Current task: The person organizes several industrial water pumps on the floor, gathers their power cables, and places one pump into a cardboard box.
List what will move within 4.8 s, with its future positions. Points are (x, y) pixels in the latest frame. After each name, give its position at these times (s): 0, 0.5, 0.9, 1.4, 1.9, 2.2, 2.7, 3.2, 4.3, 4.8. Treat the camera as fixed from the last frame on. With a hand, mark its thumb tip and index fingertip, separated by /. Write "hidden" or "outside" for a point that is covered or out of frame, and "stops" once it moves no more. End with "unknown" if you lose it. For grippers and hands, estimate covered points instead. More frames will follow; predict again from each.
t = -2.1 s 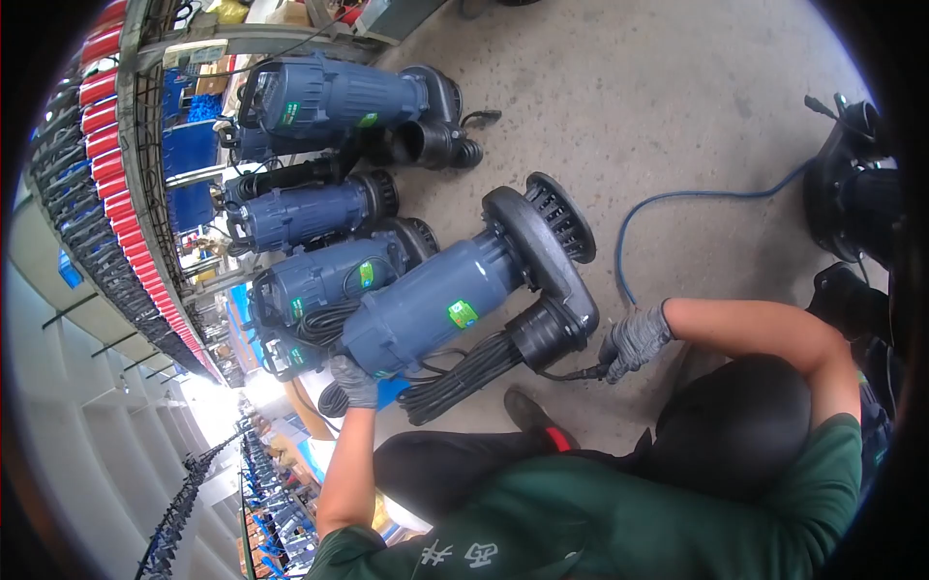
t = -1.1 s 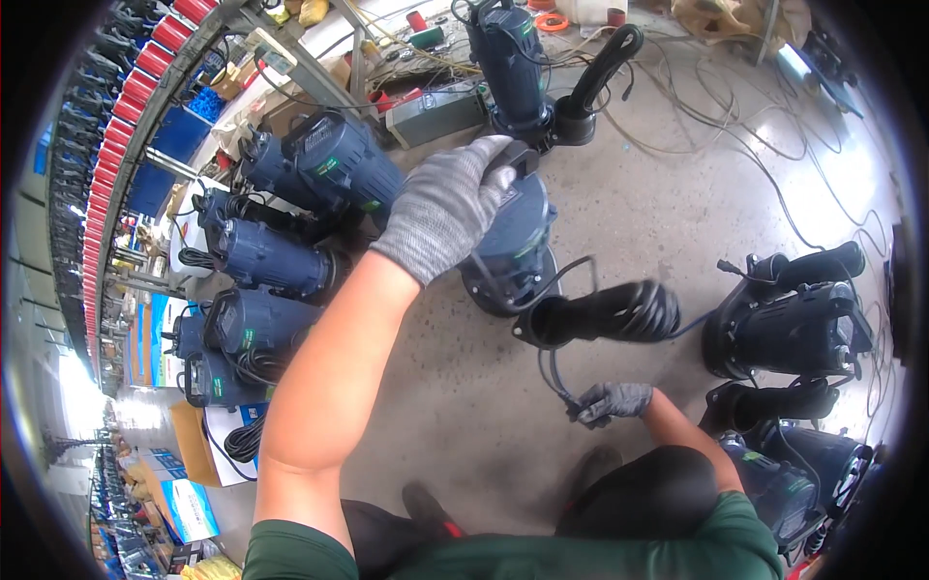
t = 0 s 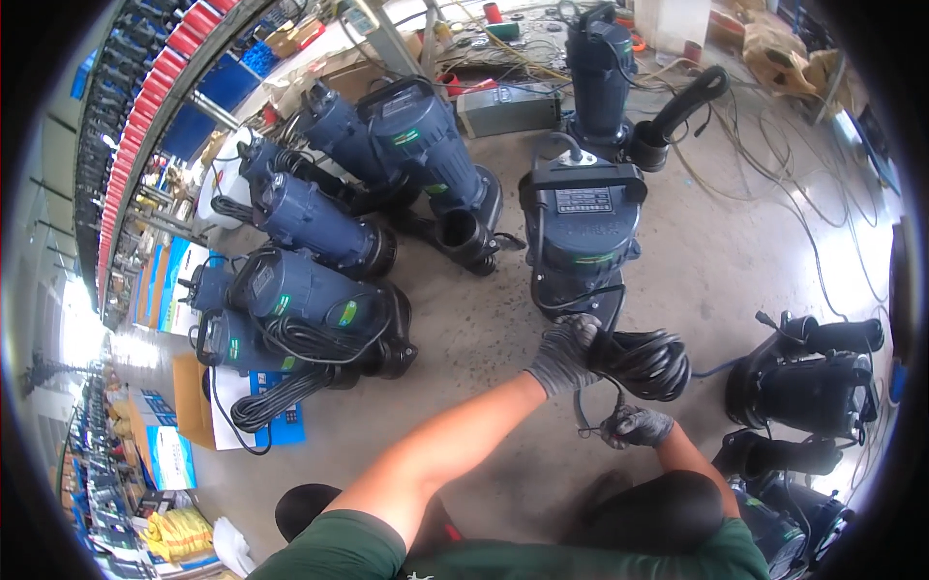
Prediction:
blue submersible water pump: (581, 235) (581, 235) (581, 235) (577, 238) (595, 214) (639, 171) stops
blue test cable with connector: (704, 373) (705, 370) (707, 371) (598, 423) (623, 384) (612, 392) (613, 393) (604, 392) (536, 391) (599, 389)
left hand: (608, 358)/(600, 334) (592, 433)/(602, 413) (612, 434)/(613, 426) (599, 385)/(589, 330) (624, 327)/(620, 291) (658, 282)/(660, 226) (518, 264)/(525, 260) (513, 271)/(512, 267) (487, 339)/(502, 337) (488, 366)/(498, 372)
right hand: (621, 432)/(608, 438) (621, 431)/(615, 434) (619, 443)/(618, 445) (629, 477)/(621, 475) (604, 523)/(601, 520) (597, 515)/(594, 509) (598, 499)/(593, 493) (599, 500)/(594, 494) (534, 365)/(541, 366) (496, 381)/(506, 383)

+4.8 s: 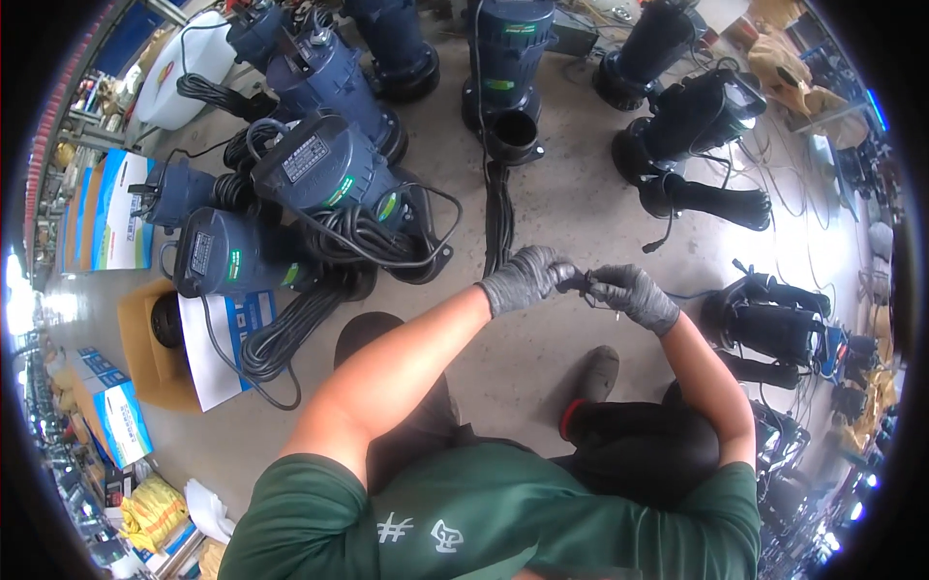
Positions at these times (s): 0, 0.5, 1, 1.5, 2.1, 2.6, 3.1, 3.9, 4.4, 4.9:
blue submersible water pump: (508, 61) (508, 61) (508, 61) (500, 62) (484, 116) (497, 113) (527, 121) (520, 87) (535, 106) (529, 132)
blue test cable with connector: (685, 297) (668, 294) (629, 280) (649, 281) (671, 288) (670, 293) (670, 294) (679, 293) (681, 294) (674, 298)
bundled black power cable: (498, 225) (501, 231) (514, 217) (556, 244) (600, 298) (571, 323) (583, 323) (648, 270) (636, 285) (619, 300)
left hand: (568, 270)/(572, 276) (583, 286)/(592, 278) (580, 269)/(587, 261) outside (478, 66)/(472, 53) (504, 32)/(509, 31) (566, 80)/(561, 55) outside (596, 19)/(592, 20) (649, 121)/(675, 98)
right hand: (595, 284)/(589, 287) (588, 292)/(583, 300) (590, 322)/(588, 332) (617, 330)/(608, 339) (630, 376)/(623, 375) (615, 394)/(605, 391) (611, 401)/(603, 397) (659, 359)/(648, 359) (652, 359)/(646, 365) (623, 376)/(620, 383)

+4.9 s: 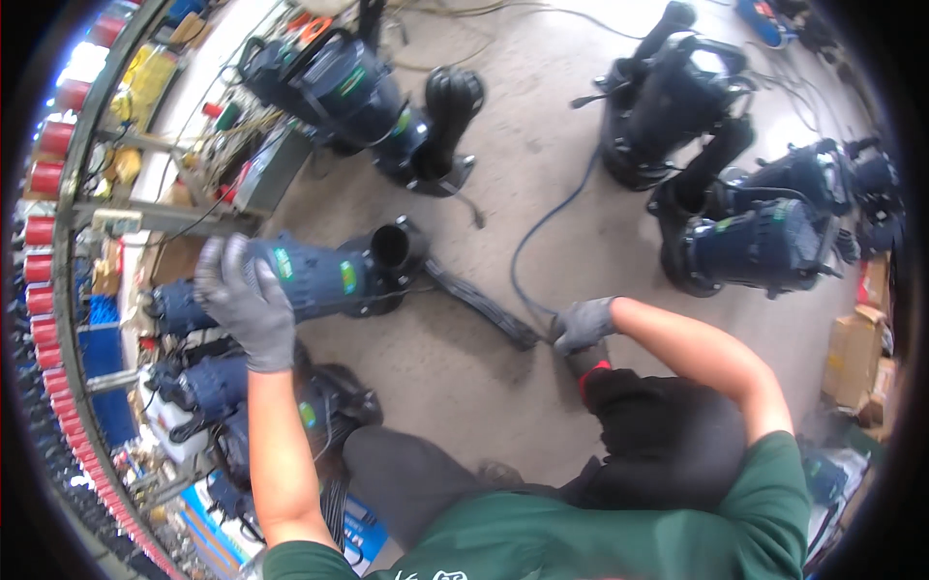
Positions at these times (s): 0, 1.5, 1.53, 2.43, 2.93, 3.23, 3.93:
blue submersible water pump: (316, 278) (316, 278) (316, 278) (316, 278) (316, 278) (316, 278) (312, 255)
blue test cable with connector: (534, 229) (548, 230) (539, 234) (513, 250) (520, 242) (520, 243) (511, 254)
bundled black power cable: (482, 304) (469, 321) (468, 323) (457, 308) (486, 337) (384, 247) (361, 263)
left hand: (262, 259)/(237, 234) (579, 367)/(573, 338) (577, 368)/(573, 341) (474, 315)/(441, 330) (484, 336)/(478, 334) (391, 255)/(339, 243) (256, 215)/(243, 200)
right hand: (561, 348)/(575, 348) (566, 350)/(566, 350) (567, 350)/(569, 350) (559, 330)/(568, 340) (560, 343)/(571, 347) (553, 342)/(562, 349) (549, 344)/(551, 351)

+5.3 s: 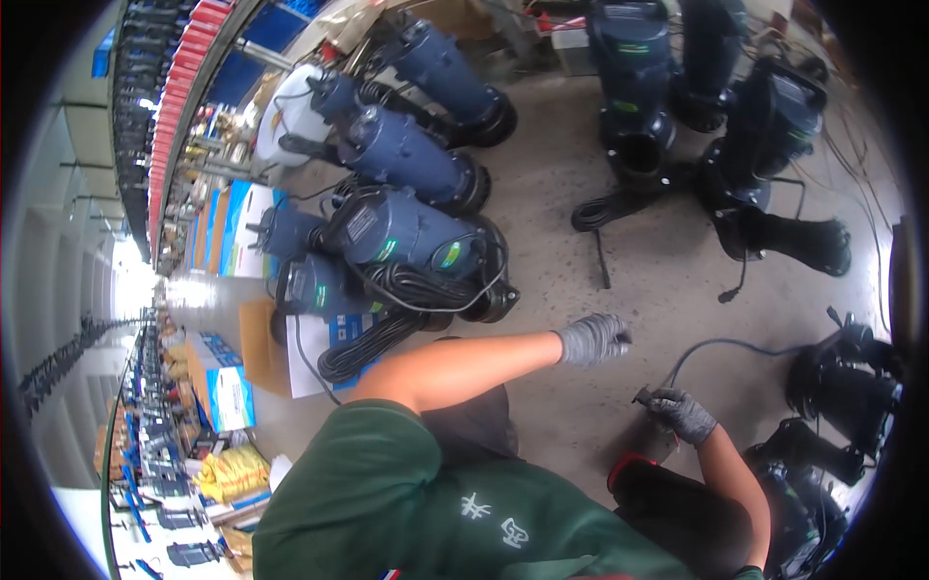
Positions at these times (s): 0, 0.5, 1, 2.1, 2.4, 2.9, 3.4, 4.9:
blue submersible water pump: (414, 244) (414, 244) (414, 244) (414, 244) (414, 244) (401, 240) (423, 271) (437, 200)
blue test cable with connector: (708, 342) (622, 361) (606, 376) (684, 323) (673, 322) (673, 324) (677, 349) (696, 331)
left hand: (622, 343)/(620, 336) (474, 356)/(480, 344) (507, 288)/(494, 257) (516, 316)/(518, 314) (520, 328)/(521, 326) (339, 192)/(338, 192) (363, 269)/(360, 272) (348, 116)/(361, 123)
right hand: (651, 403)/(644, 402) (572, 340)/(573, 352) (593, 342)/(592, 352) (544, 330)/(547, 334) (539, 343)/(540, 345) (543, 343)/(530, 338) (538, 398)/(517, 384) (552, 389)/(528, 364)

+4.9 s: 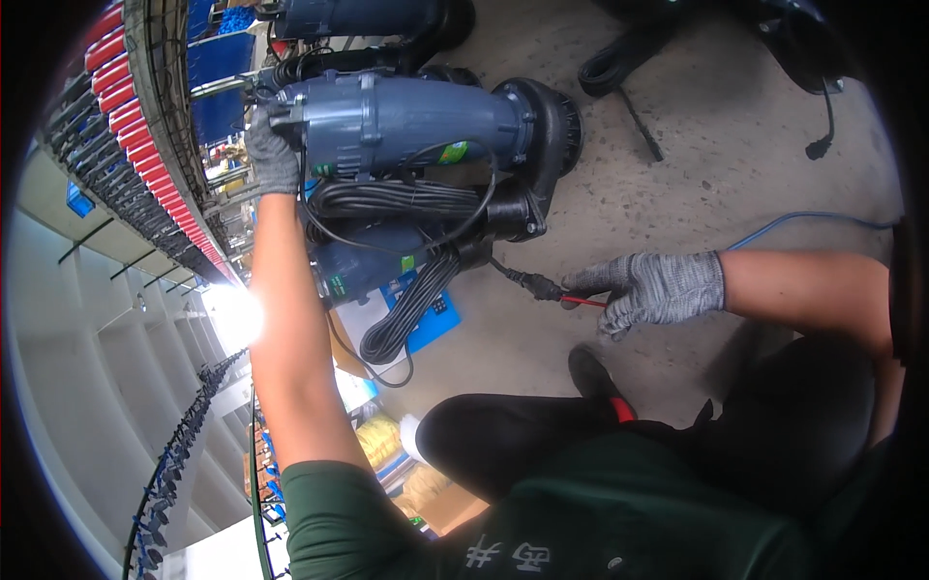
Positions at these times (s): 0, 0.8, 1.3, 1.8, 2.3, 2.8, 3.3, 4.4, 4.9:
blue submersible water pump: (421, 128) (458, 138) (499, 87) (478, 71) (466, 101) (471, 145) stops
blue test cable with connector: (791, 217) (802, 234) (758, 194) (756, 191) (710, 252) (769, 195) (753, 201) (658, 320) (647, 301)
left hand: (263, 112)/(285, 106) (353, 115)/(342, 95) (329, 49)/(320, 37) (326, 34)/(316, 22) (348, 63)/(328, 40) (528, 299)/(526, 272) (653, 311)/(649, 275) (629, 310)/(632, 285) (637, 322)/(638, 267)
right hand: (598, 336)/(573, 295) (636, 273)/(636, 261) (715, 49)/(699, 66) (732, 20)/(710, 26) (706, 238)/(705, 235) (665, 287)/(675, 286) (670, 301)/(663, 295) (639, 311)/(656, 316) (628, 292)/(647, 302)

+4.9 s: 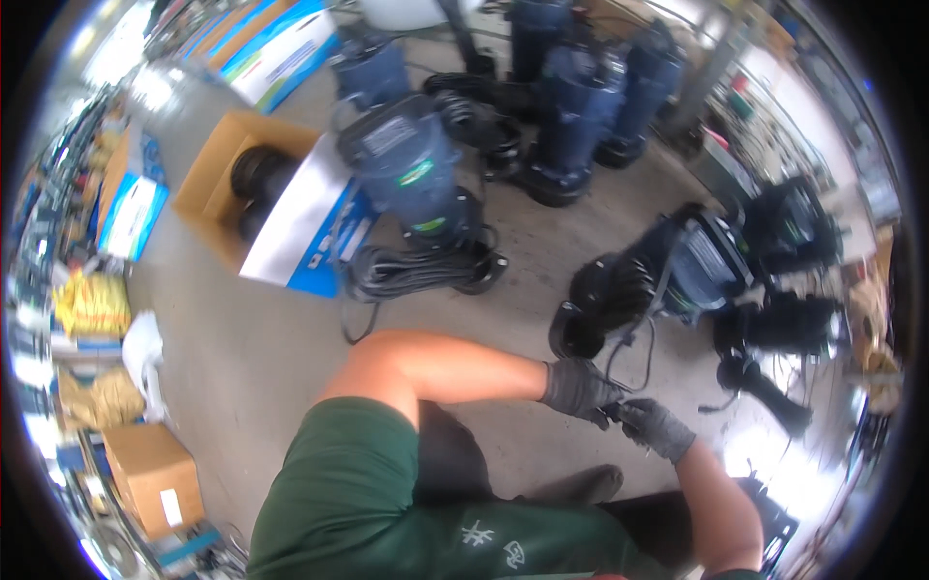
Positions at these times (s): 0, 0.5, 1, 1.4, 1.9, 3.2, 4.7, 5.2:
blue test cable with connector: (627, 420) (709, 446) (711, 451) (709, 435) (705, 439) (704, 433) (703, 416) (696, 412)
bundled black power cable: (730, 312) (730, 312) (730, 312) (730, 312) (700, 309) (799, 260) (757, 296) (757, 296)
left hand: (602, 430)/(627, 398) (594, 425)/(630, 395) (593, 426)/(619, 397) (682, 353)/(674, 328) (659, 302)/(662, 278) (774, 304)/(775, 270) (559, 375)/(569, 341) (603, 361)/(603, 335)
right hand: (624, 409)/(619, 421) (612, 405)/(605, 407) (621, 424)/(615, 426) (611, 481)/(597, 474) (617, 479)/(601, 467) (611, 468)/(596, 465) (634, 469)/(633, 468) (633, 479)/(634, 476)

